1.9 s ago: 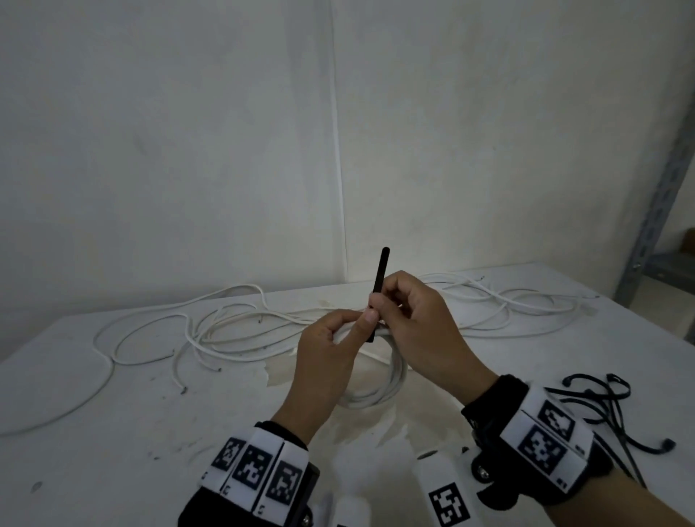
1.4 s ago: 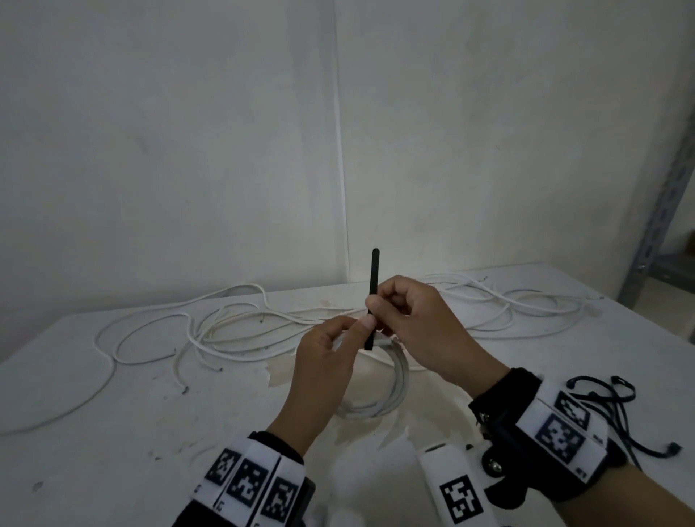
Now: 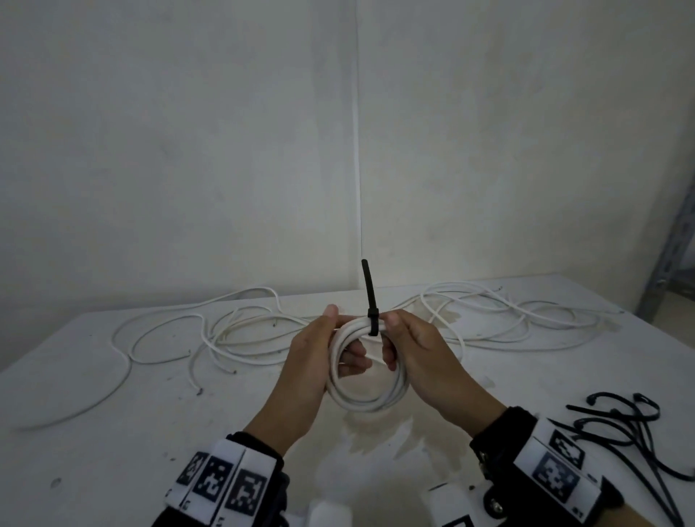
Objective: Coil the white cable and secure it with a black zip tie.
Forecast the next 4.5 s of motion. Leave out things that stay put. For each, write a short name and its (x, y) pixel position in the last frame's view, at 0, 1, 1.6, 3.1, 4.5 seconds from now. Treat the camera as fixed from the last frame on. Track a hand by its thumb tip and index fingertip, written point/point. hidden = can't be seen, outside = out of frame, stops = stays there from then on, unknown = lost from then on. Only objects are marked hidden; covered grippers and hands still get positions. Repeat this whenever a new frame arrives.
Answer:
coiled white cable with black zip tie: (367, 364) (274, 387) (144, 432) hidden outside
long white cable: (261, 356) (261, 356) (261, 356) (261, 356) (277, 344)
left hand: (334, 305)/(368, 327) (255, 354)/(267, 332) (131, 392)/(149, 376) (20, 394)/(34, 380) (222, 364)/(231, 353)
right hand: (383, 310)/(373, 336) (292, 335)/(273, 339) (160, 381)/(139, 377) (178, 436)/(192, 414) (307, 357)/(301, 357)

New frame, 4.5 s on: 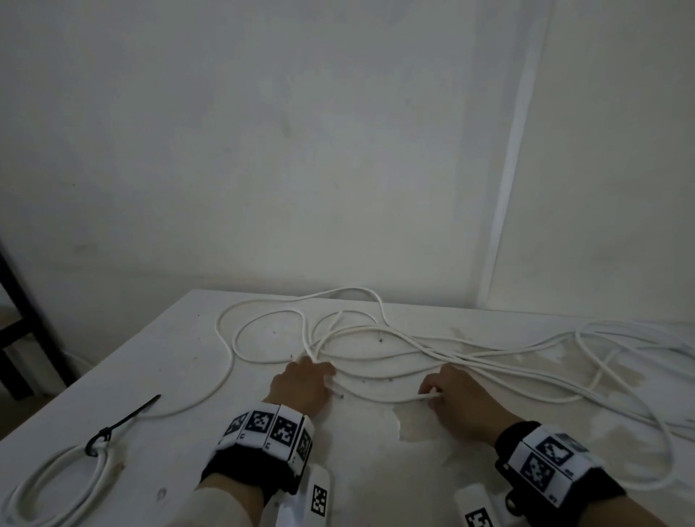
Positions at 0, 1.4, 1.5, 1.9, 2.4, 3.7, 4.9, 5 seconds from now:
long white cable: (418, 398) (389, 321) (389, 317) (416, 274) (391, 271) (404, 398) (427, 419) (428, 422)
left hand: (326, 382)/(333, 367) (380, 321)/(374, 316) (381, 316)/(365, 322) (310, 312)/(294, 340) (261, 297)/(272, 317) (377, 355)/(397, 399) (399, 360)/(405, 391) (400, 361)/(402, 388)
right hand: (425, 395)/(416, 391) (384, 337)/(381, 324) (400, 325)/(404, 339) (491, 286)/(498, 298) (502, 321)/(495, 331) (397, 360)/(376, 357) (448, 360)/(438, 386) (453, 362)/(446, 392)

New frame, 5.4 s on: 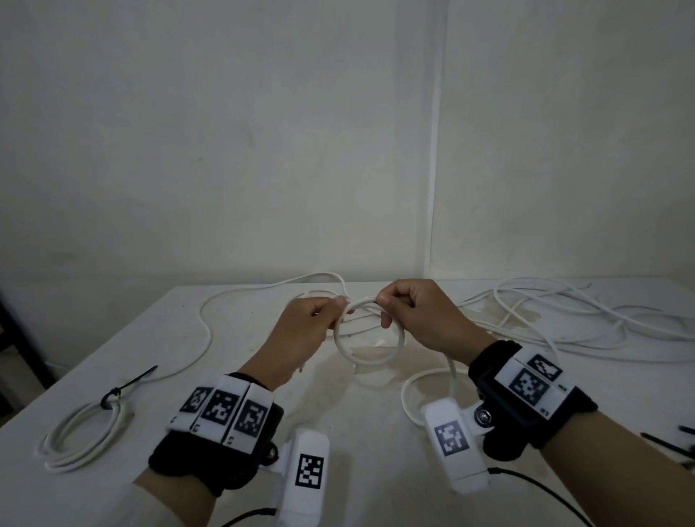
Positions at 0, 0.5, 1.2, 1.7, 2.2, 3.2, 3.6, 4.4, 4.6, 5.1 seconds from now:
long white cable: (369, 332) (385, 326) (359, 327) (382, 333) (396, 330) (318, 294) (319, 302) (366, 340) (370, 340) (377, 328)
left hand: (340, 293)/(350, 316) (350, 315)/(347, 320) (337, 299)/(330, 300) (365, 315)/(354, 335) (367, 313)/(379, 339) (279, 278)/(289, 295) (294, 278)/(306, 299) (356, 305)/(362, 331) (359, 307)/(364, 328) (363, 288)/(358, 320)
right hand: (378, 293)/(380, 316) (397, 286)/(397, 303) (380, 292)/(384, 309) (396, 293)/(399, 309) (404, 289)/(408, 302) (438, 284)/(436, 285) (392, 368)/(380, 347) (364, 302)/(368, 303) (372, 292)/(372, 299) (377, 278)/(379, 291)

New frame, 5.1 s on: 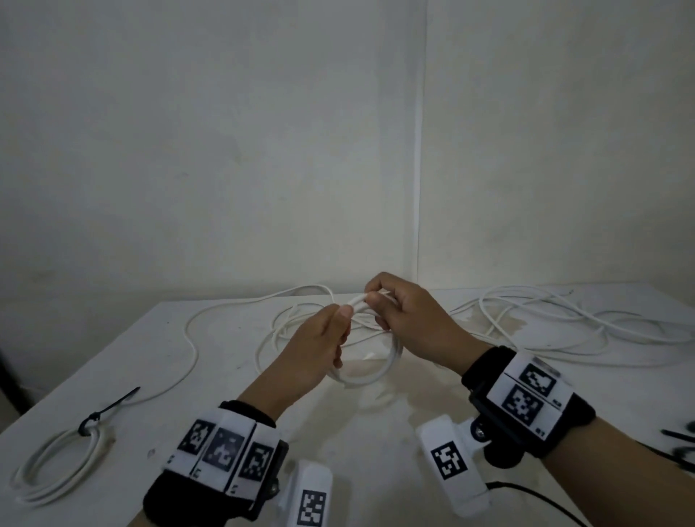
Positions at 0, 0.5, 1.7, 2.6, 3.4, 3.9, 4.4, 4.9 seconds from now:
long white cable: (365, 342) (367, 344) (289, 297) (324, 307) (370, 354) (339, 322) (345, 322) (348, 333)
left hand: (349, 303)/(345, 335) (351, 299)/(356, 327) (251, 267)/(257, 289) (304, 278)/(313, 303) (348, 299)/(354, 339) (301, 276)/(310, 311) (306, 296)/(331, 324) (318, 294)/(328, 327)
right hand: (363, 292)/(365, 305) (367, 294)/(372, 308) (394, 349)/(382, 343) (346, 358)/(348, 368) (371, 296)/(370, 301) (363, 297)/(350, 313) (363, 285)/(357, 308) (362, 284)/(358, 308)

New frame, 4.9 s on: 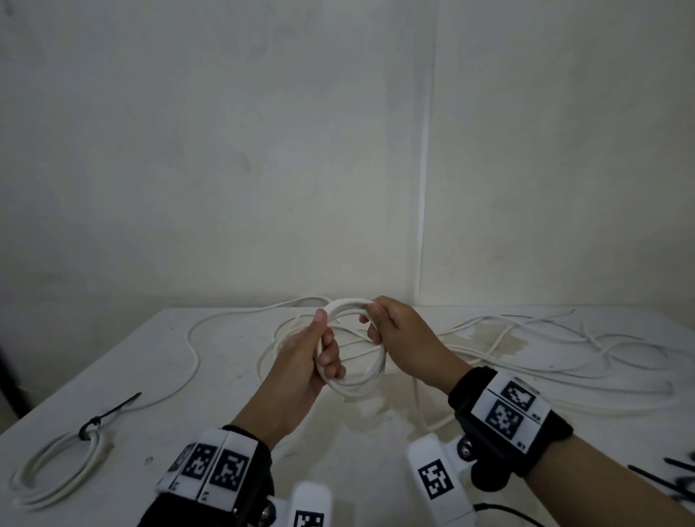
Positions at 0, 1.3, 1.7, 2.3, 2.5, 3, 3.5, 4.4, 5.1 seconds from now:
long white cable: (351, 347) (354, 340) (317, 329) (292, 322) (320, 335) (359, 394) (357, 367) (350, 346) (359, 357)
left hand: (323, 307)/(332, 340) (324, 304)/(327, 335) (282, 296)/(283, 322) (265, 295)/(268, 322) (303, 306)/(304, 333) (345, 343)/(350, 370) (333, 316)/(326, 351) (311, 306)/(337, 344) (323, 306)/(327, 344)
right hand: (366, 299)/(361, 322) (361, 309)/(367, 326) (382, 315)/(364, 310) (348, 379)/(349, 382) (339, 372)/(342, 384) (337, 359)/(350, 342) (363, 307)/(356, 328) (365, 297)/(362, 326) (365, 304)/(361, 332)

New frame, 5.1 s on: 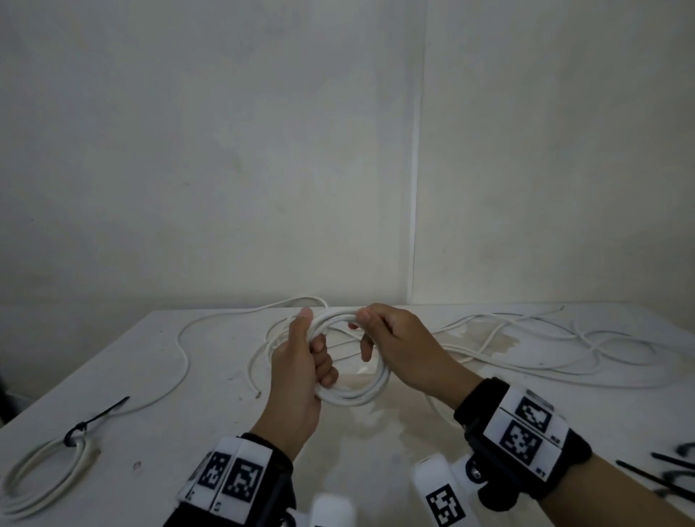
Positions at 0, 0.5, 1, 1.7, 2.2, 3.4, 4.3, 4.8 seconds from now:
long white cable: (349, 358) (357, 383) (344, 363) (351, 339) (347, 341) (294, 328) (346, 391) (359, 381)
left hand: (312, 307)/(316, 346) (340, 313)/(336, 355) (320, 304)/(311, 344) (307, 301)/(337, 332) (297, 305)/(334, 334) (248, 298)/(255, 326) (319, 330)/(332, 369) (327, 324)/(337, 358)
right hand: (354, 305)/(351, 333) (345, 323)/(352, 334) (363, 318)/(357, 332) (370, 302)/(365, 321) (372, 303)/(365, 326) (378, 359)/(368, 340) (314, 370)/(325, 352) (349, 334)/(355, 340)

